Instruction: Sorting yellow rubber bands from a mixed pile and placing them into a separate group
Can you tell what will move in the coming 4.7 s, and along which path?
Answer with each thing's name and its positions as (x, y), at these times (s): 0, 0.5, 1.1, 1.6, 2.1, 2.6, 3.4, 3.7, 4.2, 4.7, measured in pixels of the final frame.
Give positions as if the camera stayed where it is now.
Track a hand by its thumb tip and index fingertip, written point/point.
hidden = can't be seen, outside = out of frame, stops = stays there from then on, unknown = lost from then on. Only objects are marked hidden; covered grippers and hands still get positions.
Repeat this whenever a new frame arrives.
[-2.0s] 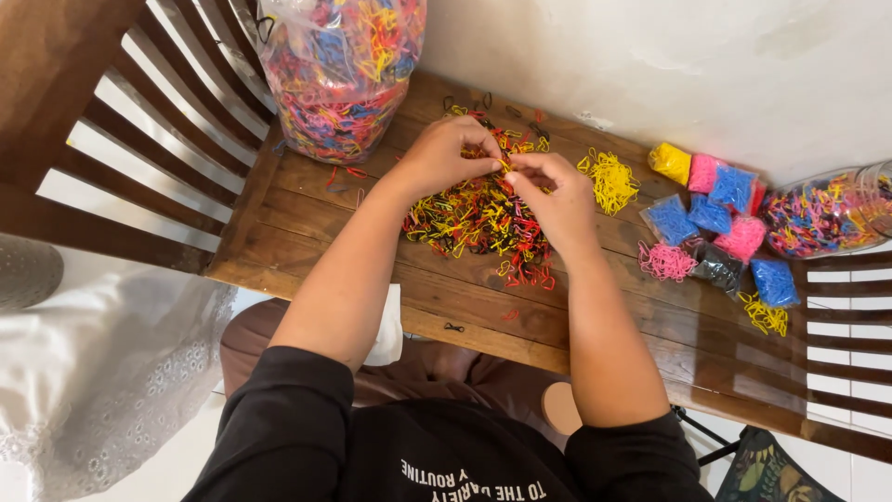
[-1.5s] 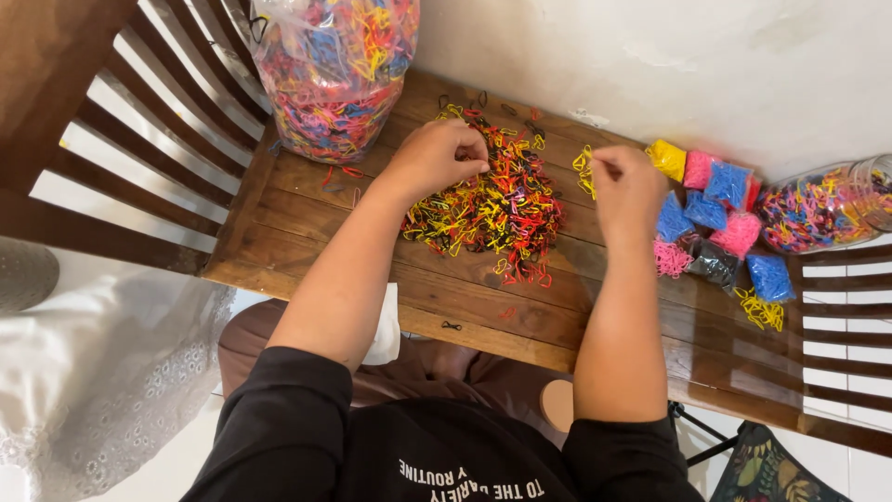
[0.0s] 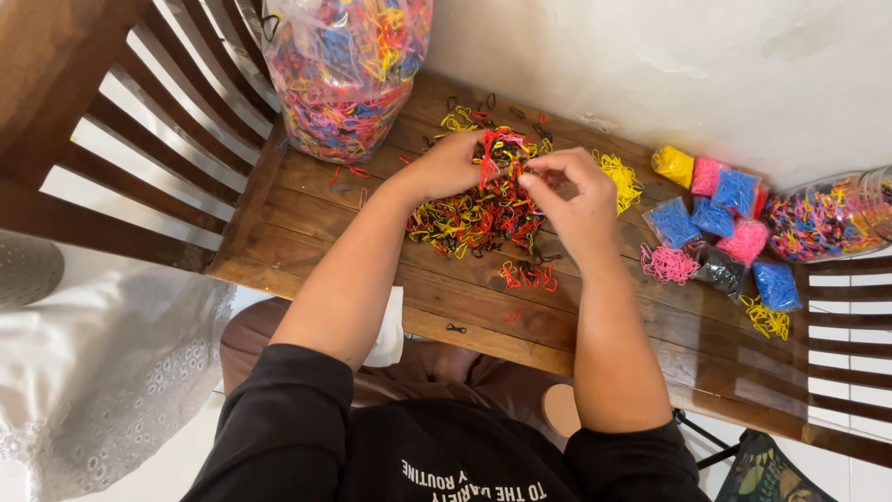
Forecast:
yellow rubber band: hidden hidden (529, 160) (560, 158) hidden hidden hidden hidden hidden hidden
left hand: (511, 172)/(511, 162) (516, 179)/(511, 163) (513, 185)/(512, 170) (508, 180)/(514, 158) (495, 172)/(502, 147) (517, 172)/(531, 142) (505, 164)/(507, 161) (499, 162)/(502, 157) (487, 150)/(488, 144) (499, 197)/(499, 145)
right hand: (527, 174)/(530, 164) (530, 170)/(526, 164) (532, 166)/(533, 157) (566, 166)/(567, 155) (603, 181)/(604, 171) (562, 178)/(563, 167) (629, 183)/(632, 174) (581, 187)/(587, 182) (590, 181)/(594, 180) (590, 173)/(597, 174)

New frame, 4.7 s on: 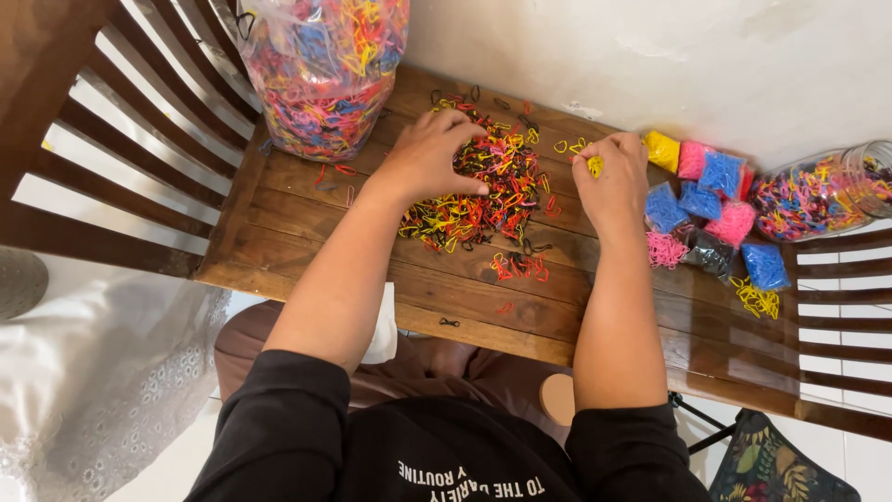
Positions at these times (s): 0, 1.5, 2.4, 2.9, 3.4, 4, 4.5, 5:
left hand: (486, 189)/(485, 137) (470, 161)/(475, 155) (473, 164)/(475, 152) (469, 161)/(468, 156) (483, 170)/(487, 163) (482, 174)/(481, 161) (471, 148)/(477, 131) (472, 158)/(478, 147)
right hand: (577, 162)/(583, 162) (504, 176)/(504, 167) (514, 169)/(514, 153) (506, 187)/(495, 183) (504, 183)/(502, 181) (558, 161)/(560, 163) (514, 171)/(516, 164) (516, 172)/(510, 167)

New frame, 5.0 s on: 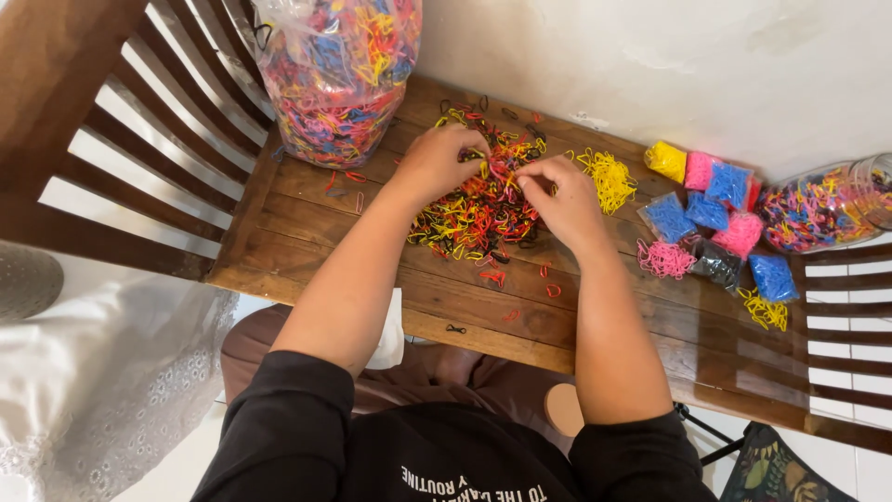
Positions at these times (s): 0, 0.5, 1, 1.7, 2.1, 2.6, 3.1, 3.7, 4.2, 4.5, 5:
left hand: (480, 165)/(487, 154) (499, 174)/(506, 159) (504, 184)/(524, 134) (500, 180)/(502, 168) (500, 152)/(505, 153) (499, 158)/(502, 154) (501, 160)/(505, 156) (498, 165)/(509, 131) (435, 126)/(435, 129) (432, 130)/(438, 129) (458, 145)/(463, 141)
right hand: (524, 179)/(518, 174) (511, 173)/(513, 157) (511, 171)/(511, 164) (526, 166)/(524, 158) (530, 166)/(527, 156) (511, 173)/(506, 153) (512, 170)/(510, 153) (525, 164)/(521, 159) (540, 164)/(540, 157) (598, 166)/(600, 160) (546, 171)/(551, 157)

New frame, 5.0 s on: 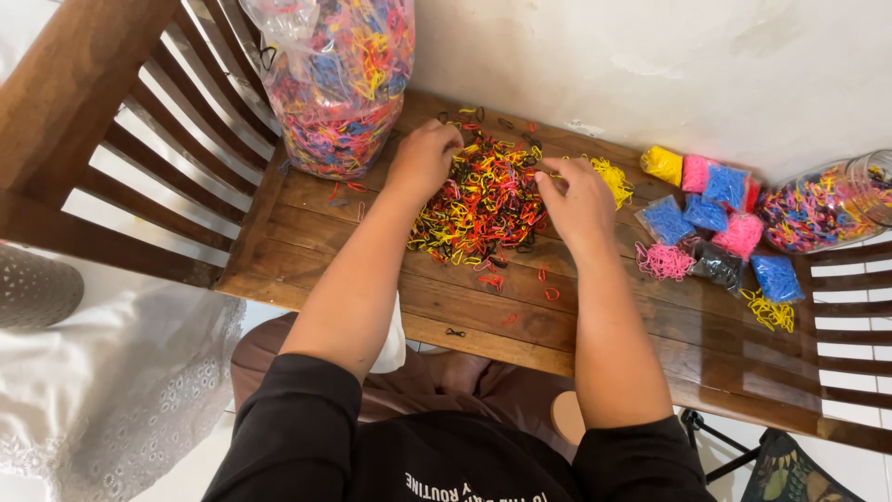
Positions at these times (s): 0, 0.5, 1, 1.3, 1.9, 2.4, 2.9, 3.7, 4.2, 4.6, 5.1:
left hand: (454, 153)/(458, 150) (503, 171)/(506, 163) (495, 161)/(501, 151) (499, 163)/(503, 153) (501, 165)/(505, 148) (501, 163)/(502, 145) (503, 172)/(506, 150) (477, 163)/(481, 157) stops
right hand: (539, 175)/(544, 163) (520, 168)/(519, 151) (528, 165)/(524, 157) (507, 171)/(509, 154) (528, 166)/(529, 162) (512, 170)/(513, 159) (512, 169)/(510, 163) (570, 160)/(567, 155) (583, 184)/(580, 177) (588, 184)/(586, 186) (589, 175)/(585, 172)

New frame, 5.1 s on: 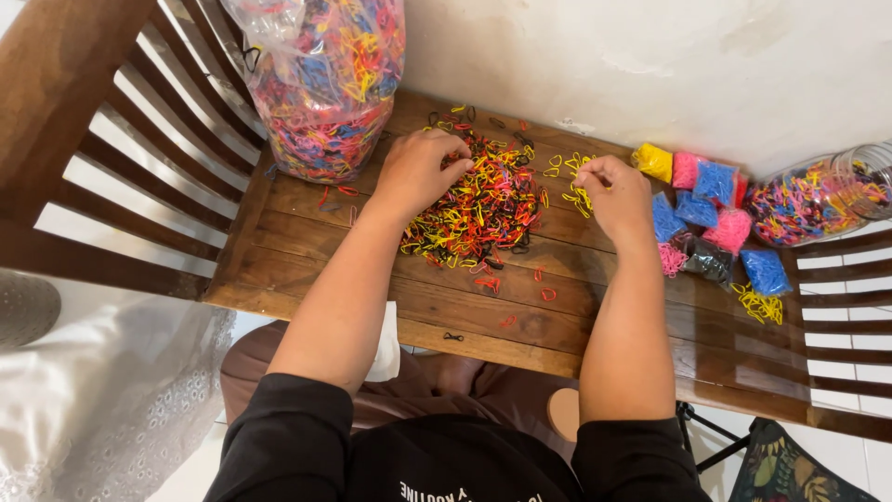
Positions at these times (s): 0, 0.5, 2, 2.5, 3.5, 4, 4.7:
yellow rubber band: hidden hidden (482, 176) (491, 172) (496, 174) (528, 170) hidden
left hand: (466, 164)/(469, 159) (464, 159)/(467, 156) (473, 177)/(472, 170) (482, 170)/(483, 165) (495, 173)/(496, 167) (490, 162)/(493, 159) (484, 162)/(487, 154)
right hand: (583, 176)/(578, 173) (531, 180)/(524, 170) (495, 184)/(490, 177) (498, 177)/(496, 168) (497, 178)/(496, 173) (534, 171)/(533, 166) (552, 168)/(551, 159)

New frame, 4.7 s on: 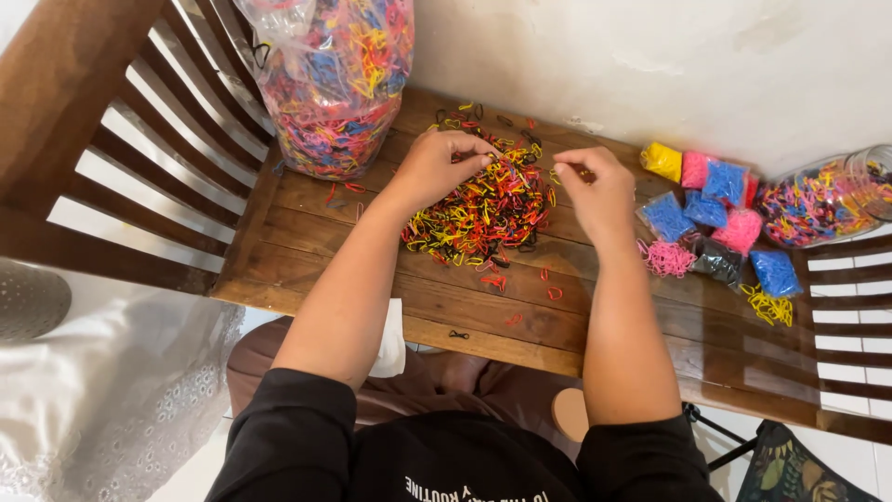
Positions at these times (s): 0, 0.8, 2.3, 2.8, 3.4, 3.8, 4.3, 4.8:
left hand: (490, 161)/(493, 153) (485, 160)/(489, 151) (487, 162)/(490, 150) (494, 167)/(498, 160) (488, 173)/(492, 165) (487, 198)/(499, 195) (482, 202)/(482, 199) (485, 171)/(484, 167)
right hand: (559, 168)/(558, 159) (630, 165)/(623, 161) (580, 185)/(585, 182) (498, 180)/(502, 173) (514, 176)/(516, 172) (587, 163)/(589, 155) (518, 181)/(516, 175) (507, 181)/(506, 179)

